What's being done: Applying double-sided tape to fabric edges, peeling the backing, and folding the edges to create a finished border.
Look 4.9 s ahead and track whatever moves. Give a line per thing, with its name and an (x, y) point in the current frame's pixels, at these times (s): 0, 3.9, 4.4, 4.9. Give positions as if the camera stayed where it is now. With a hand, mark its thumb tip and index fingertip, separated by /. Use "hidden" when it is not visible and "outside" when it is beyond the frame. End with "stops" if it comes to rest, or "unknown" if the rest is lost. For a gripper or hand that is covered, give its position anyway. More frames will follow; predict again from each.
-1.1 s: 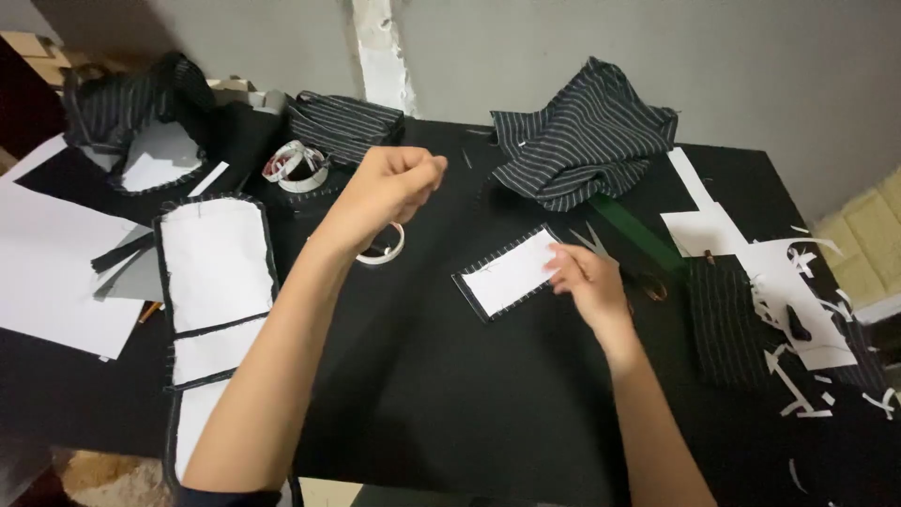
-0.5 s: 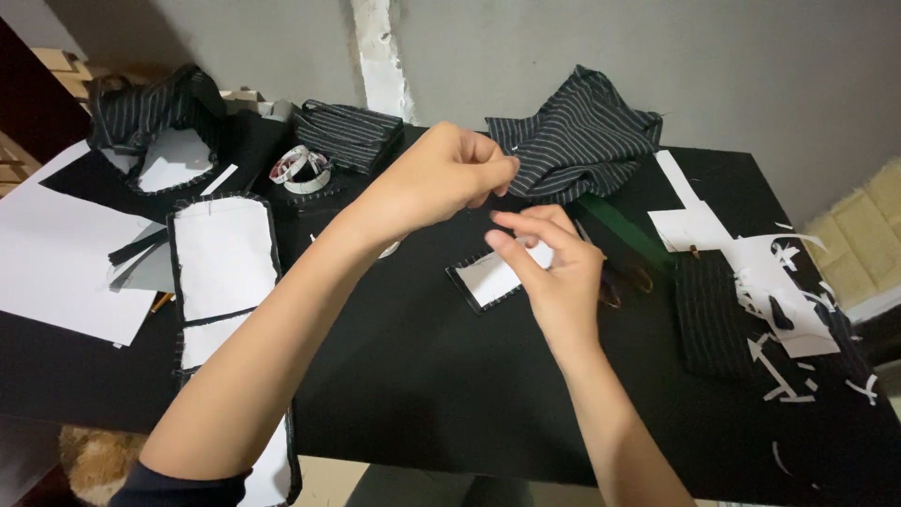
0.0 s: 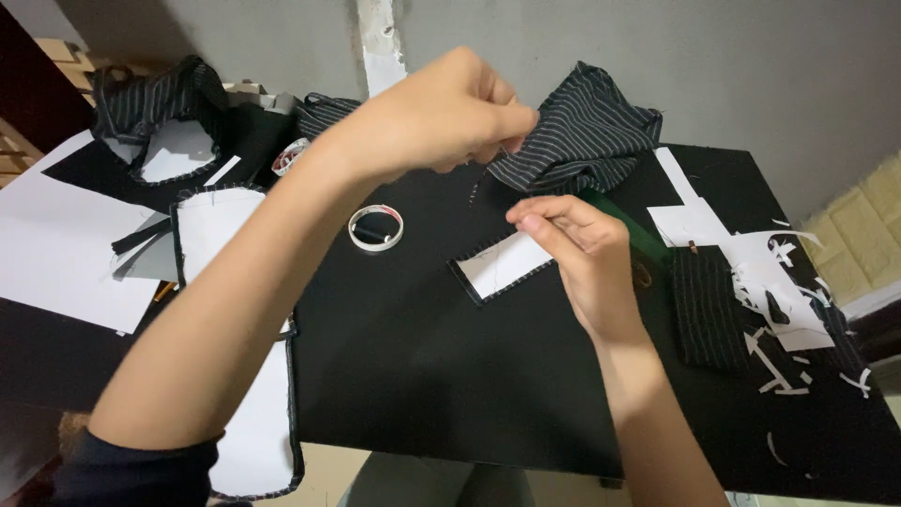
left hand: (522, 127)/(500, 157) outside/(314, 4) (304, 181)/(307, 192) (453, 182)/(473, 177)
right hand: (525, 221)/(516, 218) (557, 264)/(546, 264) (562, 222)/(553, 221) (520, 225)/(506, 235)

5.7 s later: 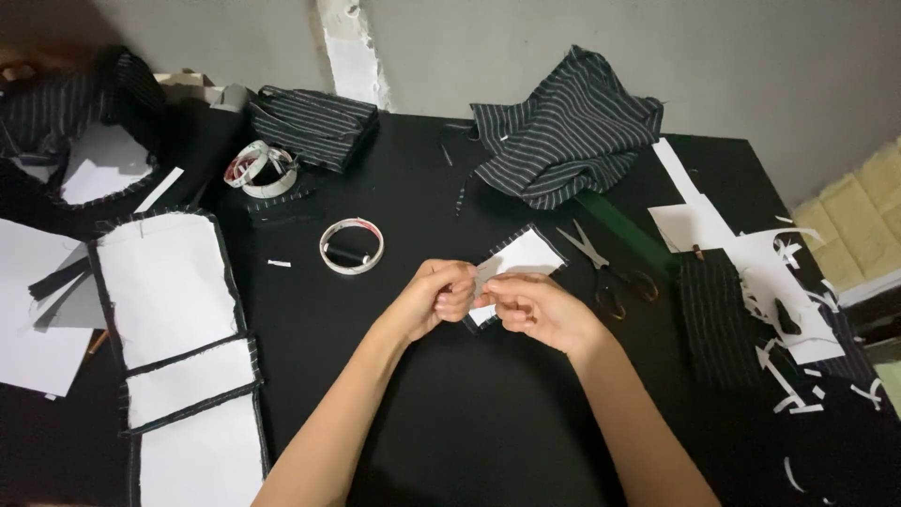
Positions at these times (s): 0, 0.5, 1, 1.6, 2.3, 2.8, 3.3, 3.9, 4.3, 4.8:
sewing needle with black thread: (476, 283) (462, 268) (476, 267) (483, 265) (481, 269) (475, 262) (418, 219) (383, 225) (434, 267) (553, 233)
left hand: (476, 269)/(454, 291) (463, 259)/(439, 280) (473, 261)/(466, 288) (482, 277)/(483, 298) (470, 267)/(467, 285) (459, 268)/(462, 276) (405, 216)/(400, 224) (363, 234)/(377, 238) (409, 267)/(420, 265) (549, 236)/(561, 221)
right hand: (488, 283)/(479, 288) (522, 250)/(508, 254) (493, 274)/(479, 278) (492, 271)/(485, 263) (483, 281)/(500, 286) (483, 285)/(493, 290) (610, 232)/(614, 230) (751, 261)/(751, 243) (812, 280)/(801, 278) (557, 249)/(551, 243)

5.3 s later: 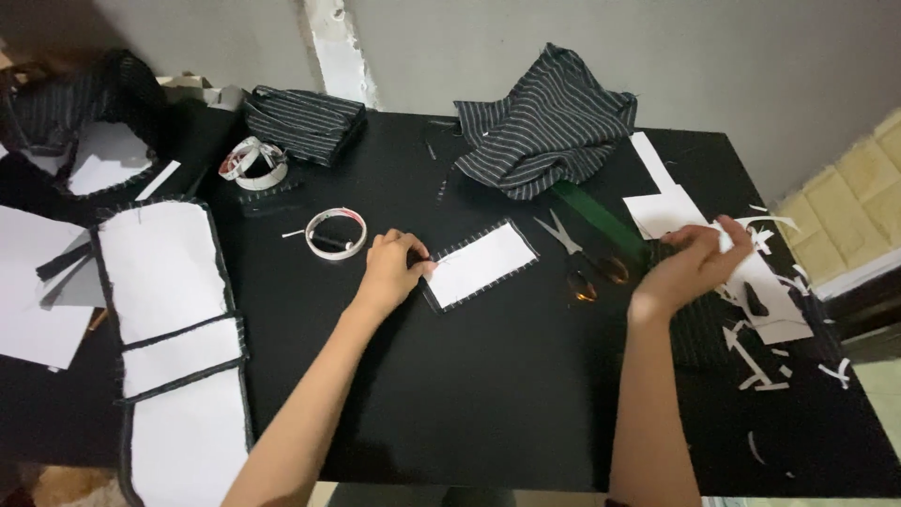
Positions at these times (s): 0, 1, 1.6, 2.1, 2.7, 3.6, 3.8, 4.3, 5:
small white panel with pinstriped fabric border: (479, 265) (489, 273) (489, 266) (493, 269) (491, 313) (461, 287) (481, 297) (488, 309) (483, 339)
sewing needle with black thread: (500, 230) (464, 252) (468, 251) (465, 249) (467, 263) (522, 227) (534, 219) (466, 262) (470, 278)
left hand: (433, 269)/(425, 258) (461, 253)/(458, 249) (460, 271)/(465, 258) (463, 264)/(465, 255) (464, 276)/(461, 264) (422, 247)/(427, 246) (451, 263)/(453, 259) (456, 265)/(460, 265) (459, 277)/(459, 283)
right hand: (709, 236)/(720, 221) (471, 258)/(464, 251) (474, 261)/(470, 261) (481, 254)/(480, 265) (472, 273)/(465, 273) (690, 236)/(692, 229) (539, 231)/(538, 222) (476, 264)/(469, 261) (474, 271)/(473, 277)

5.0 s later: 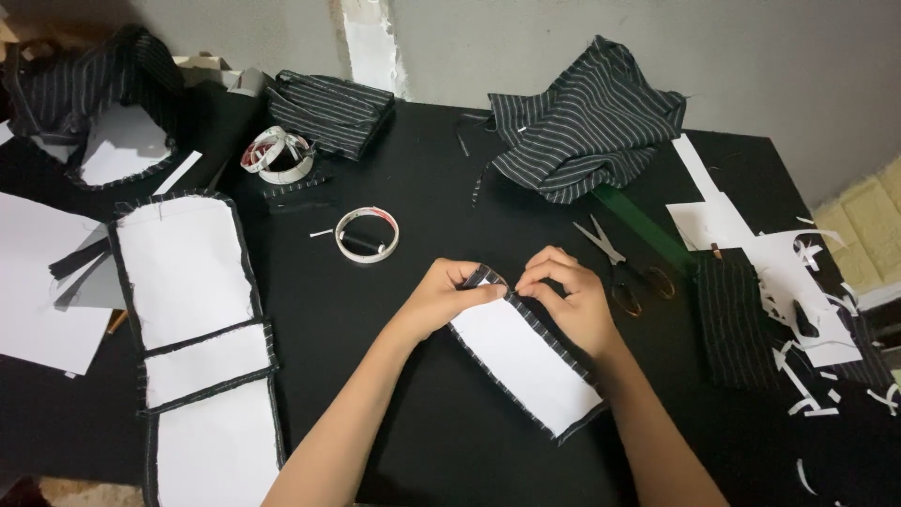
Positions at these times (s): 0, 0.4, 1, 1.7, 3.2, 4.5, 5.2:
small white panel with pinstriped fabric border: (527, 356) (522, 359) (539, 347) (518, 288) (427, 227) (529, 273) (546, 261)
sewing needle with black thread: (512, 290) (513, 289) (510, 284) (606, 234) hidden (511, 262) (507, 257)
left hand: (504, 290)/(503, 296) (503, 289)/(500, 295) (509, 286)/(504, 292) (480, 256)/(477, 260) (391, 218)/(391, 222) (501, 269)/(501, 258) (504, 266)/(508, 260)
right hand: (517, 282)/(517, 289) (515, 285)/(518, 288) (515, 286)/(511, 283) (644, 231)/(617, 218) (762, 248)/(769, 238) (518, 274)/(511, 266) (514, 264)/(513, 275)

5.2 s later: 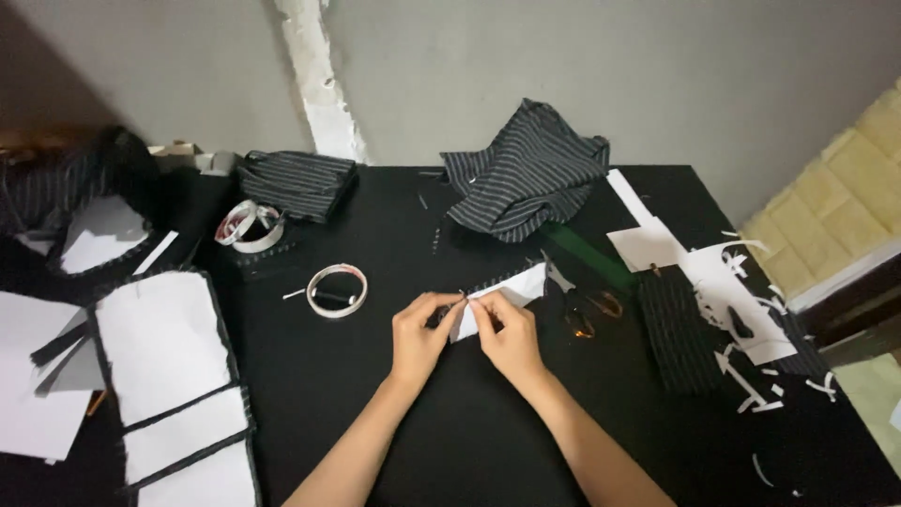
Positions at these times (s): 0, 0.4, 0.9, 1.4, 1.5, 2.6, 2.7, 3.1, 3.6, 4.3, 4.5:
small white panel with pinstriped fabric border: (498, 296) (472, 296) (504, 352) (499, 333) (492, 332) (493, 344) (494, 346) (496, 353) (490, 360) (489, 379) (491, 376)
sewing needle with black thread: (465, 296) (467, 299) (471, 302) hidden hidden (466, 304) (468, 305) (472, 311) stops
left hand: (462, 304)/(464, 299) (433, 289)/(437, 285) (465, 307)/(465, 304) (460, 310)/(463, 309) (451, 303)/(454, 304) (463, 306)/(462, 310) (464, 307)/(462, 312) (466, 311)/(465, 316) (466, 314)/(464, 317) stops
right hand: (472, 301)/(473, 312) (542, 276)/(520, 277) (480, 304)/(469, 303) (609, 263)/(597, 264) (660, 268)/(662, 269) (474, 310)/(468, 307) (478, 311)/(470, 308) (479, 315)/(470, 314) (473, 315)/(468, 315) (469, 318)/(465, 318) (467, 321)/(466, 318)

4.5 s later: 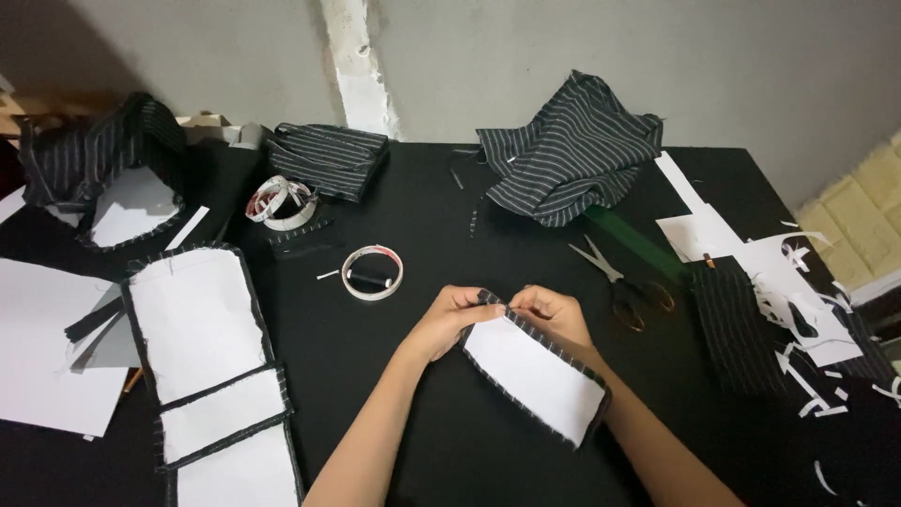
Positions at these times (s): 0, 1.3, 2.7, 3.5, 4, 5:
small white panel with pinstriped fabric border: (534, 372) (478, 271) (535, 299) (535, 291) (536, 291) (551, 344)
sewing needle with black thread: (508, 306) (553, 271) (511, 288) stops
left hand: (507, 312)/(506, 312) (442, 265)/(439, 268) (503, 293)/(499, 285) (505, 306)/(517, 293) (505, 297)/(505, 291) (508, 300)/(506, 291)
right hand: (507, 312)/(506, 309) (571, 277)/(569, 282) (517, 296)/(515, 291) (522, 297)/(515, 295) (521, 297)/(519, 315) (524, 298)/(514, 291)

